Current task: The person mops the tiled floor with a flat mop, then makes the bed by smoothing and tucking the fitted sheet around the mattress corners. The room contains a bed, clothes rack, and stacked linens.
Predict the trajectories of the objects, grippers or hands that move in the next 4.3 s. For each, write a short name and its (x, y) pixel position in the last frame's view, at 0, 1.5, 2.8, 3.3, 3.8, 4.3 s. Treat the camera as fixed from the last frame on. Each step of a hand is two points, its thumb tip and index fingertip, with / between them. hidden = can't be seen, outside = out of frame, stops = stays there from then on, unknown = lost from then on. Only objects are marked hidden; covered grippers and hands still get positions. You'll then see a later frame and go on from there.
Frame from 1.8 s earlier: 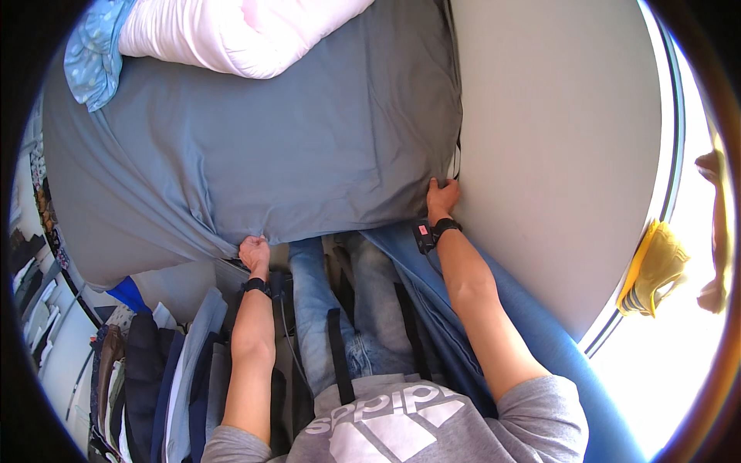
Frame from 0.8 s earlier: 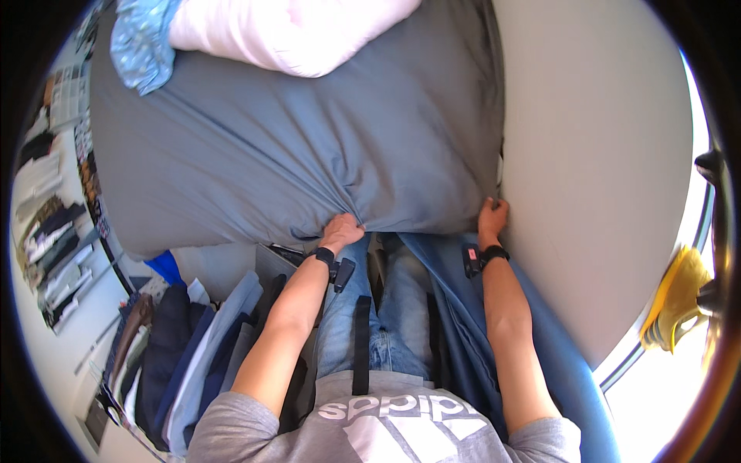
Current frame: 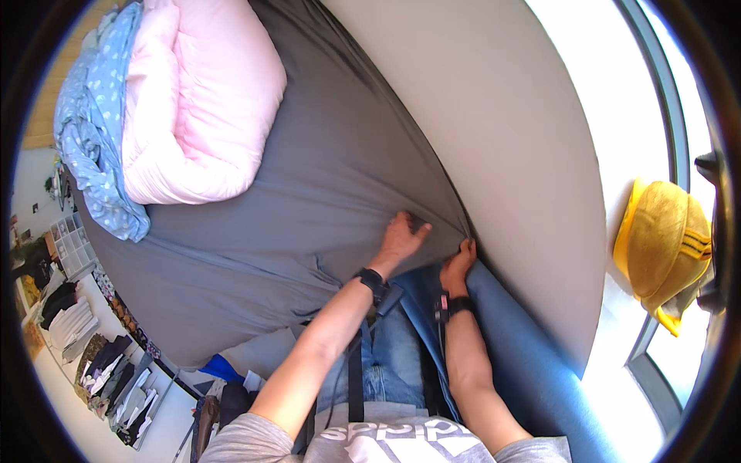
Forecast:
gray fitted sheet: (289, 220) (270, 241) (288, 236) (290, 236) (292, 229) (289, 213)
left hand: (426, 228)/(407, 220) (420, 216)/(413, 206) (451, 246)/(453, 246) (449, 232)/(436, 222) (459, 225)/(448, 227) (431, 222)/(432, 218)
right hand: (465, 238)/(461, 231) (426, 248)/(437, 239) (465, 226)/(469, 214) (436, 252)/(441, 242) (452, 253)/(458, 241) (447, 254)/(447, 239)

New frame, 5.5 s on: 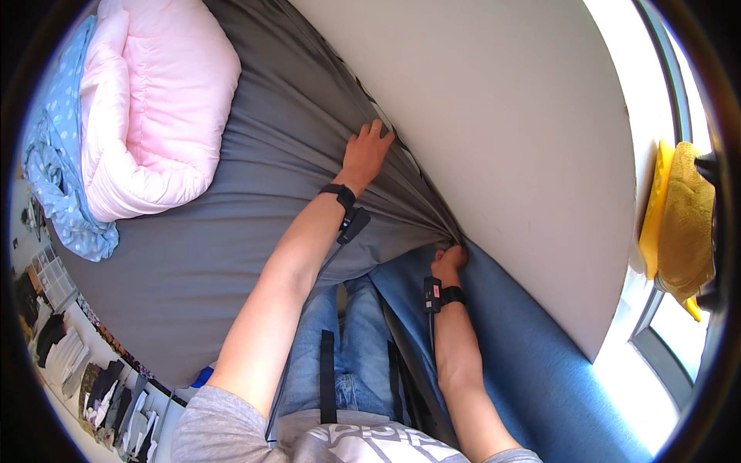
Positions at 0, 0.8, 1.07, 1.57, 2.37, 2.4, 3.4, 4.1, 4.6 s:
gray fitted sheet: (261, 191) (264, 199) (263, 203) (260, 207) (260, 195) (261, 195) (264, 196) (257, 204) (271, 211)
left hand: (373, 151)/(390, 133) (392, 146)/(371, 129) (402, 186)/(403, 170) (421, 217)/(437, 195) (374, 139)/(365, 130) (375, 136)/(366, 129) (398, 117)/(397, 120) (385, 95)/(401, 101) (380, 205)/(375, 199)
right hand: (455, 243)/(452, 238) (442, 228)/(451, 231) (432, 234)/(445, 223) (443, 221)/(436, 220) (423, 194)/(434, 188) (424, 193)/(433, 188) (419, 202)/(431, 198) (417, 206)/(429, 199) (439, 197)/(432, 193)

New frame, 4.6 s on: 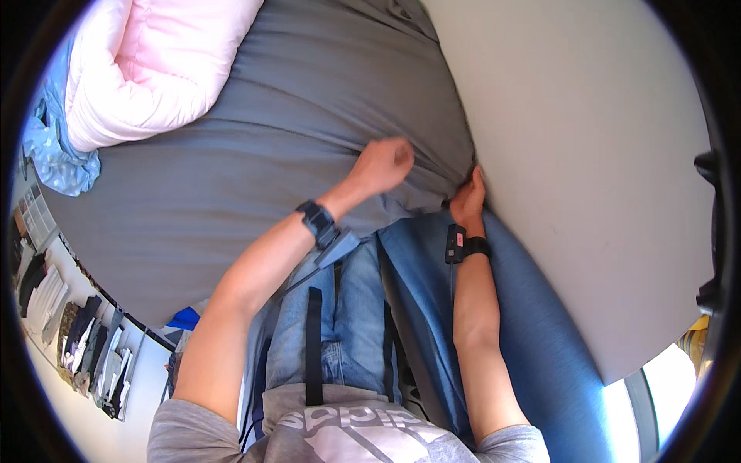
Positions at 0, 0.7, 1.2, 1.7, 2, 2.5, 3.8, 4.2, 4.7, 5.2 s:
gray fitted sheet: (278, 145) (273, 162) (259, 168) (251, 173) (249, 180) (210, 187) (196, 201) (213, 180) (206, 184) (233, 162)
left hand: (414, 162)/(408, 153) (387, 243)/(385, 240) (339, 241)/(343, 240) (321, 241)/(319, 241) (327, 255)/(330, 255) (258, 257)/(266, 257) (237, 279)/(242, 280) (241, 295)/(243, 295) (219, 243)/(206, 235) (308, 114)/(301, 84)
right hand: (473, 166)/(462, 160) (463, 179)/(465, 174) (455, 163)/(457, 165) (465, 161)/(462, 168) (473, 159)/(475, 163) (358, 146)/(366, 134) (281, 203)/(279, 197) (262, 195)/(247, 170) (274, 219)/(255, 197) (381, 21)/(407, 4)

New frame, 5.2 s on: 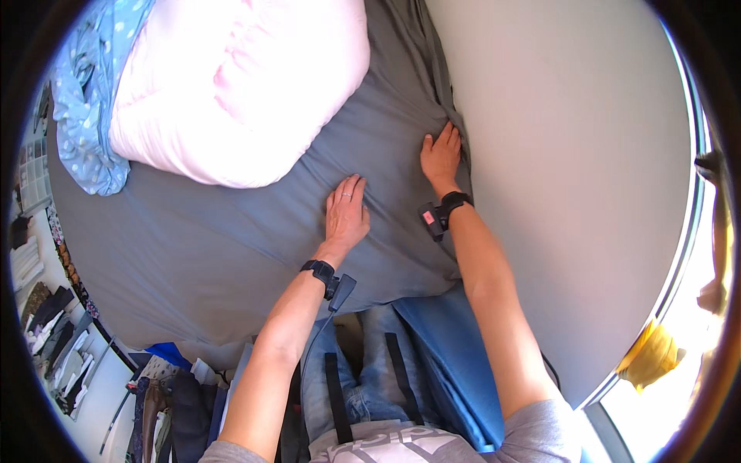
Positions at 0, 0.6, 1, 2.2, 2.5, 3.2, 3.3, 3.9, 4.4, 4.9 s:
gray fitted sheet: (278, 226) (301, 214) (369, 215) (382, 172) (383, 175) (373, 185) (374, 185) (380, 187) (381, 187) (378, 169)
left hand: (363, 207)/(364, 179) (392, 159)/(399, 126) (423, 117)/(448, 97) (442, 101)/(452, 101) (448, 102)/(456, 102) (430, 123)/(451, 111) (431, 121)/(452, 106) (446, 123)/(448, 111) (440, 119)/(449, 105) (424, 89)/(444, 80)
right hand: (431, 134)/(454, 122) (435, 119)/(447, 119) (437, 162)/(455, 140) (431, 162)/(452, 138) (440, 145)/(461, 135) (434, 142)/(455, 130) (435, 143)/(457, 130) (441, 152)/(462, 138) (459, 174)/(467, 167) (450, 165)/(465, 153)

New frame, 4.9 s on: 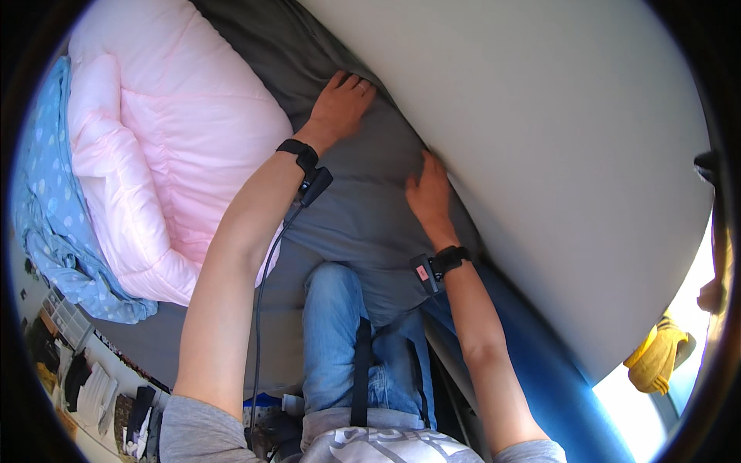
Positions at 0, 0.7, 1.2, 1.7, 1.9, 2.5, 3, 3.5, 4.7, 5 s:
gray fitted sheet: (347, 208) (336, 208) (351, 205) (351, 207) (350, 204) (352, 204) (356, 195) (329, 168) (243, 312) (243, 312)
pink folded comforter: (168, 145) (168, 145) (168, 145) (168, 145) (168, 145) (168, 145) (168, 145) (141, 156) (160, 123) (160, 123)
left hand: (354, 107)/(369, 86) (334, 71)/(341, 44) (337, 69)/(344, 46) (342, 61)/(348, 38) (341, 55)/(346, 44) (328, 55)/(338, 42) (316, 50)/(323, 26) (207, 112)/(194, 87) (330, 111)/(330, 70) (370, 216)/(371, 171)
right hand: (414, 172)/(425, 151) (353, 104)/(380, 81) (355, 107)/(377, 94) (357, 107)/(375, 90) (357, 109)/(376, 86) (339, 83)/(360, 60) (327, 75)/(332, 39) (305, 54)/(321, 16) (342, 117)/(339, 72) (374, 212)/(376, 170)

